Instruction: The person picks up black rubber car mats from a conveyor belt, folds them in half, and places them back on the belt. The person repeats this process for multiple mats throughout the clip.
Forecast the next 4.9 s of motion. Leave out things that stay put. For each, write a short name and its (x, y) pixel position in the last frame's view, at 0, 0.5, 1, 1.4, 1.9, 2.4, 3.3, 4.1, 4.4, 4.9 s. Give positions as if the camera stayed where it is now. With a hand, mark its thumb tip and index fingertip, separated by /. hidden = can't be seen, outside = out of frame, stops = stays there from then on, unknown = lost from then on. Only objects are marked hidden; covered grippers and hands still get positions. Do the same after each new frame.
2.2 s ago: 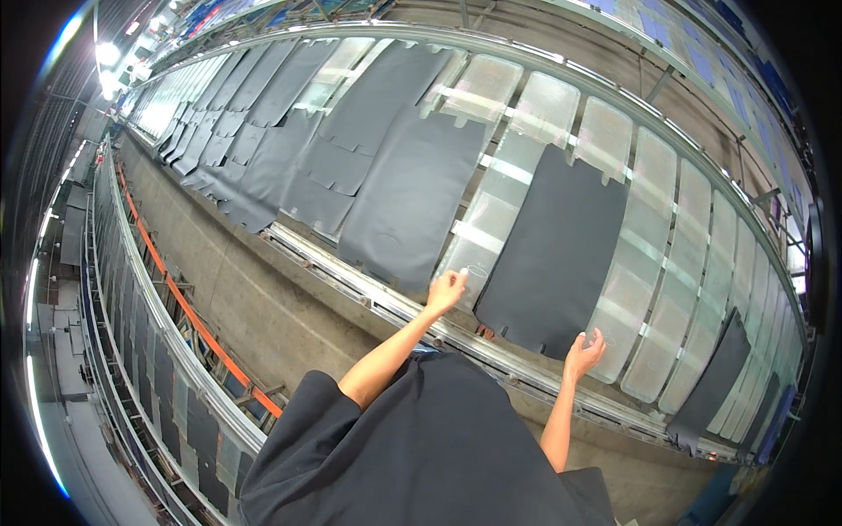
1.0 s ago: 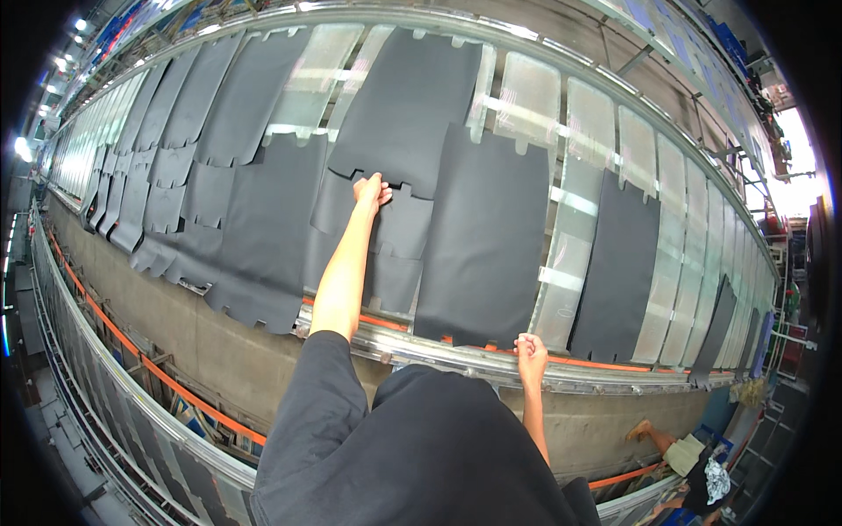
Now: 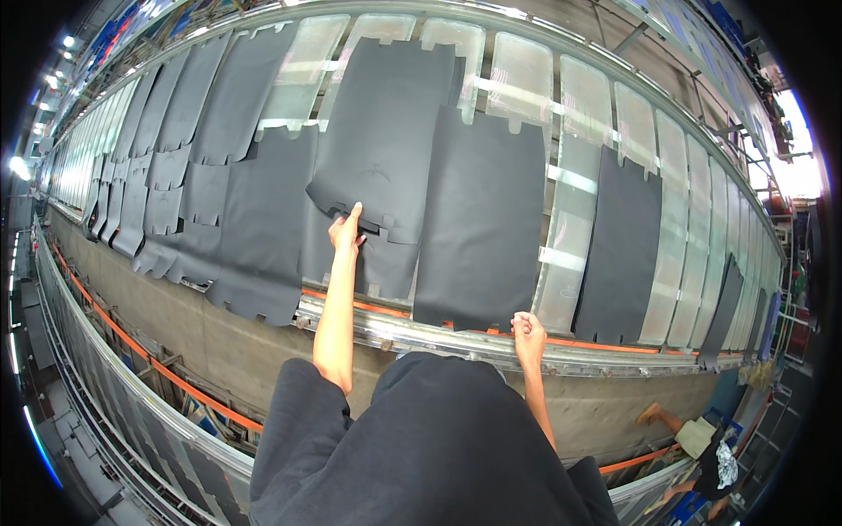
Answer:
black notched rubber mat: (385, 138) (377, 181) (373, 185) (371, 181) (380, 204) (527, 181) (487, 226) (488, 223) (523, 226) (669, 289)
left hand: (359, 207)/(353, 219) (350, 267)/(344, 265) (310, 251)/(287, 258) (310, 239)/(300, 242) (302, 184)/(312, 150) (419, 70)/(436, 54) (428, 291)/(417, 292) (418, 284)/(410, 289) (479, 274)/(463, 247) (635, 346)/(639, 325)
right hand: (518, 317)/(517, 316) (517, 319)/(517, 316) (517, 319)/(517, 317) (509, 318)/(509, 316) (484, 274)/(429, 281) (619, 233)/(617, 208) (518, 294)/(525, 287) (517, 308)/(528, 301) (541, 300)/(545, 293) (678, 331)/(679, 325)

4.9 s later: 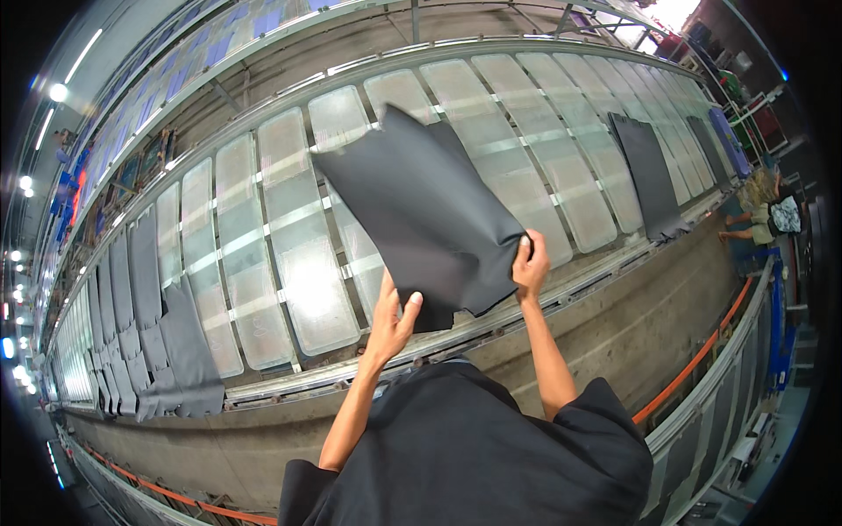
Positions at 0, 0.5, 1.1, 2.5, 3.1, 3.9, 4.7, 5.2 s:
black notched rubber mat: (424, 217) (442, 214) (435, 210) stops
black notched rubber mat: (191, 348) (191, 348) (191, 348) (191, 348) (193, 350) (125, 302) (171, 265) (171, 266)
left hand: (418, 296)/(415, 274) (427, 293)/(421, 296) (417, 298)/(418, 302) (248, 462)/(253, 455) (170, 398)/(178, 401) (78, 331)/(81, 322) (144, 307)/(145, 308) (146, 310)/(147, 313)
right hand: (525, 239)/(524, 232) (515, 262)/(517, 257) (510, 250)/(517, 238) (241, 366)/(249, 361) (165, 381)/(171, 374) (91, 294)/(96, 289) (175, 287)/(181, 288) (172, 292)/(177, 291)

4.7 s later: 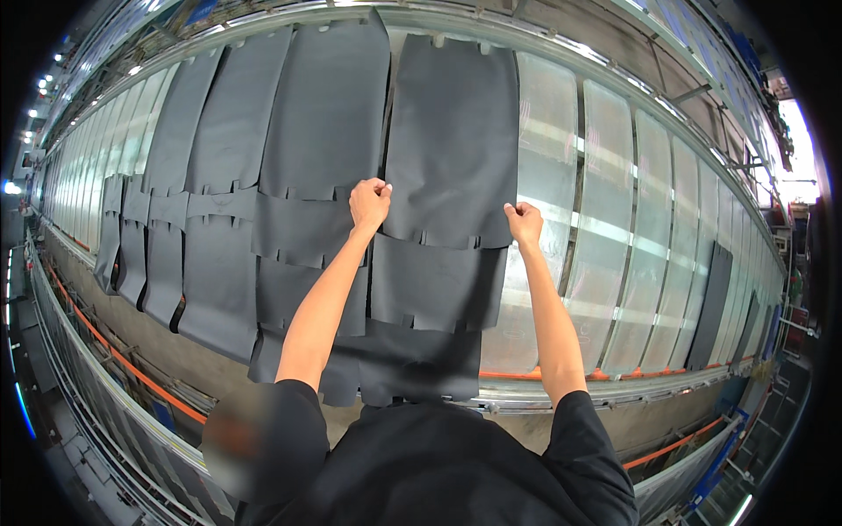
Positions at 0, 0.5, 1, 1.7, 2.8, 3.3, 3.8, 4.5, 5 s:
black notched rubber mat: (450, 142) (452, 143) (445, 205) (423, 242) (413, 287) (598, 165) (529, 259) (513, 269) (515, 270)
left hand: (390, 184)/(383, 185) (389, 191)/(381, 195) (381, 268)/(375, 265) (366, 311)/(367, 308) (361, 352)/(365, 351) (441, 173)/(463, 146) (457, 317)/(452, 307) (449, 322)/(443, 310) (331, 331)/(344, 329)
right hand: (506, 205)/(512, 212) (505, 211)/(511, 214) (496, 281)/(507, 281) (481, 312)/(486, 314) (474, 357)/(471, 345) (772, 239)/(759, 198) (563, 351)/(572, 334) (535, 348)/(545, 341) (475, 325)/(472, 319)

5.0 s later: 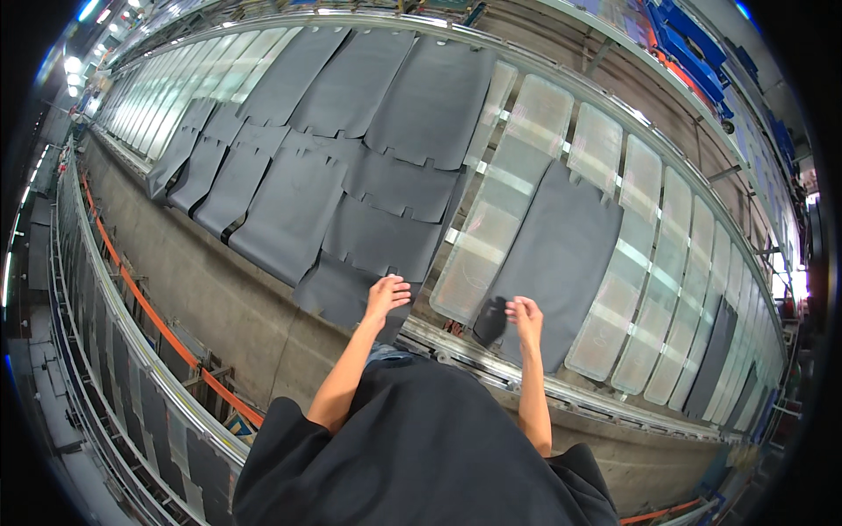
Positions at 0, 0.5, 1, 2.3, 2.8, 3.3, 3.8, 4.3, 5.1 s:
black notched rubber mat: (430, 103) (430, 103) (419, 123) (402, 182) (400, 183) (401, 187) (392, 227) (394, 226) (386, 238)
left hand: (393, 275)/(402, 280) (361, 147)/(368, 156) (358, 175)/(354, 175) (338, 243)/(330, 244) (343, 225)/(336, 235) (341, 224)/(338, 218) (322, 281)/(322, 278) (331, 261)/(329, 256) (319, 281)/(312, 284)
right hand: (518, 301)/(515, 298) (470, 172)/(464, 186) (451, 206)/(455, 219) (424, 276)/(435, 280) (431, 268)/(447, 263) (435, 249)/(444, 253) (414, 311)/(421, 312) (426, 298)/(435, 297) (417, 315)/(422, 320)

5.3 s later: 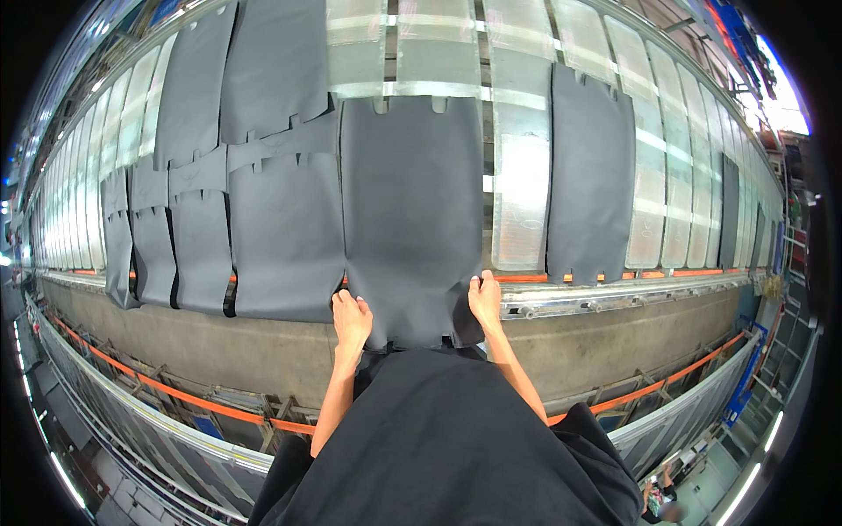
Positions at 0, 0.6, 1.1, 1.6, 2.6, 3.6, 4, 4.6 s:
black notched rubber mat: (412, 217) (436, 213) (643, 188) (589, 180) stops
black notched rubber mat: (284, 237) (284, 237) (284, 237) (284, 237) (284, 237) (303, 254) (258, 280) outside
left hand: (359, 299)/(351, 298) (381, 287)/(379, 279) (580, 251)/(567, 222) (540, 224)/(529, 227) (408, 358)/(410, 350) (269, 315)/(273, 306) (199, 348)/(204, 332) (75, 60)/(95, 39)
right hand: (476, 278)/(480, 279) (477, 270)/(481, 268) (682, 235)/(682, 224) (614, 225)/(615, 224) (457, 284)/(457, 275) (322, 252)/(316, 261) (306, 303)/(313, 281) outside

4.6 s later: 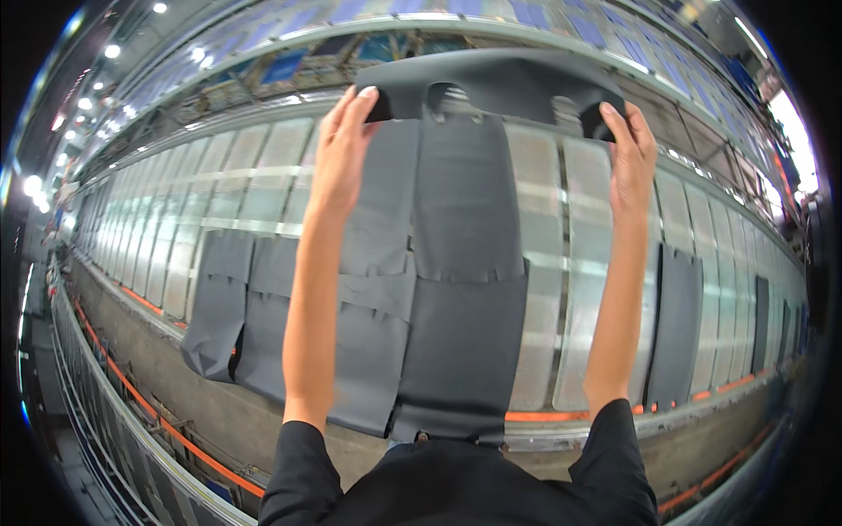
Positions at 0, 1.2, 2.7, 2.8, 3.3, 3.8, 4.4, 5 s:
black notched rubber mat: (489, 85) (468, 198) (552, 403) (526, 397) (432, 431) (480, 364) (380, 169) (372, 189)
left hand: (363, 94)/(373, 83) (420, 259)/(418, 262) (458, 354)/(471, 352) (449, 325)/(479, 324) (414, 432)/(427, 430) (441, 251)/(480, 219) (285, 197)/(295, 187) (307, 248)/(301, 247)
right hand: (607, 110)/(601, 108) (520, 241)/(525, 243) (568, 474)/(614, 438) (555, 475)/(566, 445) outside/(506, 502) (521, 431)/(457, 457) (415, 192)/(425, 198) (399, 232)/(411, 228)

